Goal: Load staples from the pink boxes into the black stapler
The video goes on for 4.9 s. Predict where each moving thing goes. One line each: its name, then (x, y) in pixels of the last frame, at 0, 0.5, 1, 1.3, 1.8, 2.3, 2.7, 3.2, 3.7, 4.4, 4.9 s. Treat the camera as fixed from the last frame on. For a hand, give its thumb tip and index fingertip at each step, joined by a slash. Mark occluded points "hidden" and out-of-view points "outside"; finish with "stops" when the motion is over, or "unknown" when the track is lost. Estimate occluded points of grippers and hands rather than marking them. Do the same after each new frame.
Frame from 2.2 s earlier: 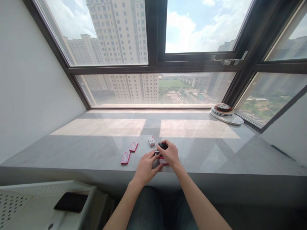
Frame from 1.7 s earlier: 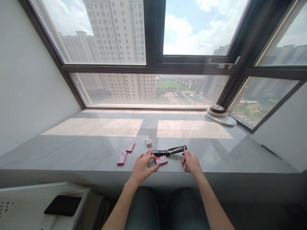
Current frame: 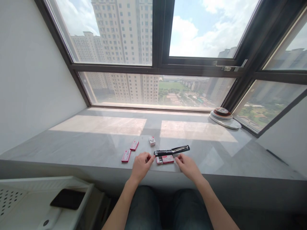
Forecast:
black stapler: (171, 151) (173, 152) (164, 150) (162, 151) (163, 151) (162, 146) (157, 149) (132, 149) stops
pink staple box: (166, 160) (166, 160) (166, 160) (162, 159) (133, 154) hidden hidden hidden hidden (125, 152) (125, 152)
small white patterned box: (152, 141) (152, 141) (152, 141) (152, 141) (152, 141) (152, 141) (151, 143) (129, 144) stops
left hand: (156, 158)/(153, 161) (163, 158)/(163, 154) (167, 158)/(163, 157) (163, 161)/(160, 162) (136, 154)/(135, 149) (152, 149)/(147, 139) (153, 149)/(152, 141) (128, 148)/(131, 142) (125, 149)/(128, 142) unknown
right hand: (175, 158)/(177, 161) (185, 153)/(185, 151) (161, 150)/(164, 147) (161, 151)/(163, 148) (161, 151)/(163, 148) (160, 141)/(162, 145) (157, 147)/(156, 148) (132, 149)/(131, 147) (151, 147)/(151, 141) (170, 153)/(171, 145) (170, 153)/(171, 145)

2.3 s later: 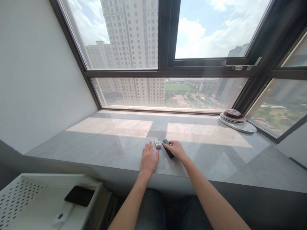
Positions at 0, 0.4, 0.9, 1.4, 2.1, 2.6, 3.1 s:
black stapler: (168, 149) (163, 152) (139, 151) stops
small white patterned box: (158, 144) (157, 145) (135, 146) stops
left hand: (157, 152)/(153, 142) (158, 152)/(158, 144) (134, 150)/(138, 144) (131, 150)/(134, 144) unknown
right hand: (166, 144)/(168, 148) (163, 150)/(162, 151) (138, 151)/(137, 149) (156, 150)/(157, 144) (176, 157)/(177, 148) stops

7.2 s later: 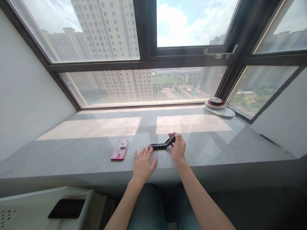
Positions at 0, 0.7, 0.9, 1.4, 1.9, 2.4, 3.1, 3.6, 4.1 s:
black stapler: (163, 144) (164, 145) (164, 145) (164, 145) (164, 145) (164, 145) (162, 147) (165, 148) (158, 148)
pink staple box: (122, 154) (150, 159) (160, 156) (160, 156) (162, 155) (167, 158) stops
left hand: (155, 158)/(155, 148) (149, 163)/(151, 156) (160, 160)/(160, 153) (158, 159)/(158, 150) (157, 159)/(156, 149) (155, 152)/(155, 150) stops
right hand: (175, 135)/(173, 134) (167, 155)/(167, 158) (165, 153)/(167, 158) (164, 155)/(164, 155) (170, 154)/(170, 152) (167, 158)/(166, 153) (156, 150)/(153, 149) (168, 149)/(169, 151) (160, 145)/(161, 142)

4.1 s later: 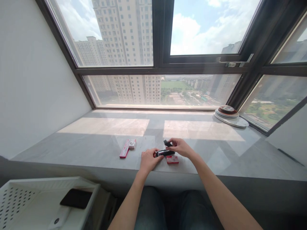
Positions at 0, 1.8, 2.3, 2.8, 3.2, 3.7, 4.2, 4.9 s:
black stapler: (166, 151) (173, 155) stops
pink staple box: (124, 152) (124, 152) (127, 156) (161, 157) (168, 158) (168, 159) (168, 159) hidden
pink staple box: (127, 144) (127, 144) (127, 144) (127, 144) (127, 144) (128, 150) (164, 157) (168, 159)
left hand: (163, 156)/(160, 153) (177, 166)/(170, 154) (131, 157)/(126, 151) (162, 164)/(161, 152) (169, 164)/(168, 150) (127, 154)/(127, 148) (165, 165)/(163, 152) (138, 141)/(136, 142)
right hand: (168, 148)/(169, 146) (175, 154)/(172, 152) (185, 152)/(182, 151) (179, 154)/(176, 155) (178, 156)/(176, 162) (178, 156)/(175, 157) (178, 156)/(175, 157) (173, 166)/(177, 152)

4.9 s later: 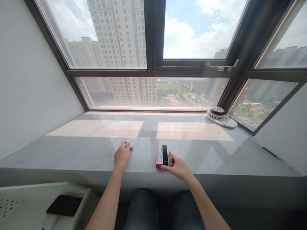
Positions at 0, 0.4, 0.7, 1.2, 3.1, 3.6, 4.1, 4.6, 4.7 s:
black stapler: (165, 156) (164, 155) (164, 155) (177, 151) (202, 150) stops
pink staple box: (160, 159) (158, 159) (159, 159) (173, 156) (197, 154) stops
small white patterned box: (130, 145) (158, 150) (158, 150) (170, 148) (192, 145) stops
left hand: (131, 143)/(129, 143) (155, 147)/(156, 149) (155, 147)/(157, 149) (167, 146)/(167, 148) unknown
right hand: (163, 166)/(169, 152) (160, 168)/(162, 159) (160, 168)/(162, 160) (175, 164)/(175, 158) (166, 154)/(167, 146) stops

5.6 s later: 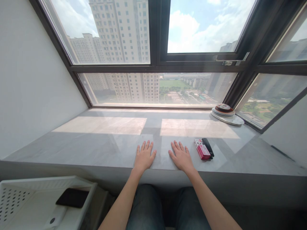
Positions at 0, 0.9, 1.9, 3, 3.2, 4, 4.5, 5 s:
black stapler: (208, 148) (208, 148) (208, 148) (186, 146) (167, 146) (172, 150) (172, 149) (175, 150)
pink staple box: hidden hidden hidden hidden hidden (153, 149) (134, 153) (134, 154)
pink staple box: (203, 151) (203, 151) (203, 151) (180, 149) (161, 148) (140, 142) stops
small white patterned box: (198, 142) (198, 142) (198, 142) (178, 140) (162, 139) (157, 138) stops

